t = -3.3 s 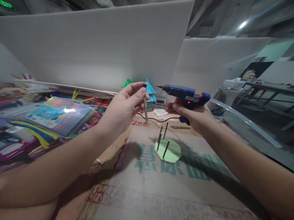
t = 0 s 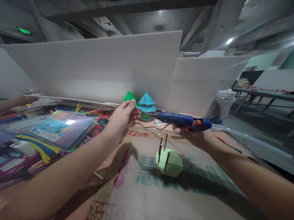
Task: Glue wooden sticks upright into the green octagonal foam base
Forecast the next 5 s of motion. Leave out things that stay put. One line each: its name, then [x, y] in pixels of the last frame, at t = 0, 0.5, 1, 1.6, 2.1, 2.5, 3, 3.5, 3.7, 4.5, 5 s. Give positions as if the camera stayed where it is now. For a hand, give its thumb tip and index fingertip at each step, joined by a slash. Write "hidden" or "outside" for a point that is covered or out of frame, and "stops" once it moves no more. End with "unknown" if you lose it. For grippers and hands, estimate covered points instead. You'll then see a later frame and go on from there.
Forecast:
blue hot glue gun: [184, 121] [184, 121] [181, 111] [169, 117] [170, 118] stops
brown wooden stick: [144, 112] [144, 113] [135, 107] [136, 109] [141, 115] [143, 117] [164, 137] [171, 158] [187, 145] [180, 160] [178, 163]
left hand: [138, 98]/[135, 105] [137, 99]/[135, 105] [133, 93]/[130, 100] [133, 94]/[130, 98] [139, 96]/[137, 99] [140, 98]/[138, 99] [166, 135]/[161, 125] [182, 160]/[178, 150] [166, 136]/[163, 127] [163, 170]/[161, 162] [163, 170]/[161, 162]
right hand: [169, 129]/[176, 129] [168, 129]/[176, 129] [174, 115]/[175, 117] [170, 120]/[170, 122] [171, 124]/[173, 122] [173, 124]/[175, 121] [173, 132]/[172, 134] [167, 158]/[171, 161] [179, 146]/[182, 150] [177, 156]/[180, 162] [174, 162]/[177, 166]

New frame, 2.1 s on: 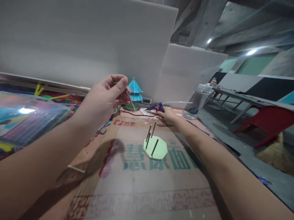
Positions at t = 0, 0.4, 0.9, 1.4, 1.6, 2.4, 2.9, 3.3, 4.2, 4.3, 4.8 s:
brown wooden stick: [130, 100] [133, 103] [155, 123] [163, 143] [176, 131] [167, 144] [165, 147] stops
left hand: [128, 77]/[126, 82] [130, 80]/[129, 82] [159, 121]/[155, 110] [175, 144]/[171, 135] [159, 122]/[154, 114] [150, 154]/[148, 148] stops
right hand: [157, 113]/[159, 111] [159, 113]/[161, 111] [162, 119]/[161, 121] [159, 143]/[162, 145] [169, 132]/[171, 135] [164, 141]/[166, 146] [161, 147]/[164, 150] stops

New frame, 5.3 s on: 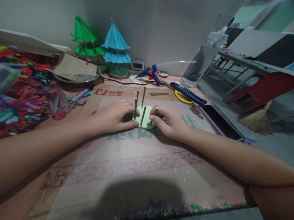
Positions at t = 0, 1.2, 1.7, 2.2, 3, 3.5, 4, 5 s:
brown wooden stick: [154, 116] [149, 112] [152, 114] [154, 113] stops
left hand: [139, 124]/[138, 117] [134, 114]/[135, 111] [137, 118]/[135, 116] [132, 112]/[131, 106] [138, 109]/[137, 85] [141, 121]/[139, 97] [142, 124]/[143, 102] [142, 123]/[142, 106]
right hand: [150, 117]/[152, 121] [157, 101]/[154, 106] [148, 113]/[148, 112] [151, 110]/[155, 115] [151, 111]/[154, 116] [150, 114]/[152, 116] [160, 112]/[155, 97] [149, 115]/[152, 118]

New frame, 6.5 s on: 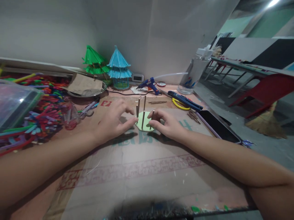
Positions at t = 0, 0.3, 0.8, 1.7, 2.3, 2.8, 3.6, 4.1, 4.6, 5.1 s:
left hand: [137, 118]/[132, 115] [142, 127]/[142, 122] [141, 128]/[142, 128] stops

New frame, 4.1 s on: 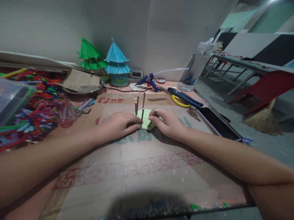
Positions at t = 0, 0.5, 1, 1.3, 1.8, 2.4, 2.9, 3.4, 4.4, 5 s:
brown wooden stick: [153, 118] [152, 118] [152, 118] [151, 118] [150, 116] [150, 116] [150, 115] [150, 115] [151, 109] [152, 103]
green octagonal foam base with upright sticks: [145, 119] [146, 119] [145, 119] [146, 118] [146, 118] [146, 116] [145, 116] [144, 116] [140, 114] [142, 111]
left hand: [140, 126]/[141, 124] [140, 126]/[141, 124] [140, 126]/[142, 125] [140, 127]/[142, 125] [140, 126]/[141, 124] [138, 122]/[139, 120] [141, 124]/[140, 121] [132, 118]/[131, 115] unknown
right hand: [149, 117]/[151, 122] [148, 117]/[151, 121] [147, 119]/[148, 117] [151, 120]/[148, 105] [157, 105]/[153, 101] [156, 103]/[154, 100] [153, 106]/[152, 102] [156, 111]/[153, 105] [155, 110]/[152, 104] [156, 108]/[155, 103]

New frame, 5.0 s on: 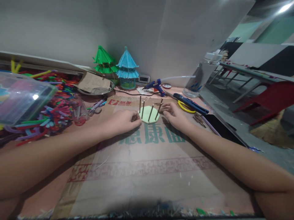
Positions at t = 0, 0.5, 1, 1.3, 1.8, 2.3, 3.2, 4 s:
left hand: [141, 121]/[138, 123] [142, 124]/[145, 124] [142, 119]/[142, 116] [142, 121]/[144, 118] stops
right hand: [163, 112]/[162, 107] [163, 112]/[161, 106] [158, 116]/[155, 113] [155, 115]/[152, 114] [153, 114]/[156, 123] [152, 115]/[154, 123] [162, 116]/[156, 102] [159, 117]/[155, 101]

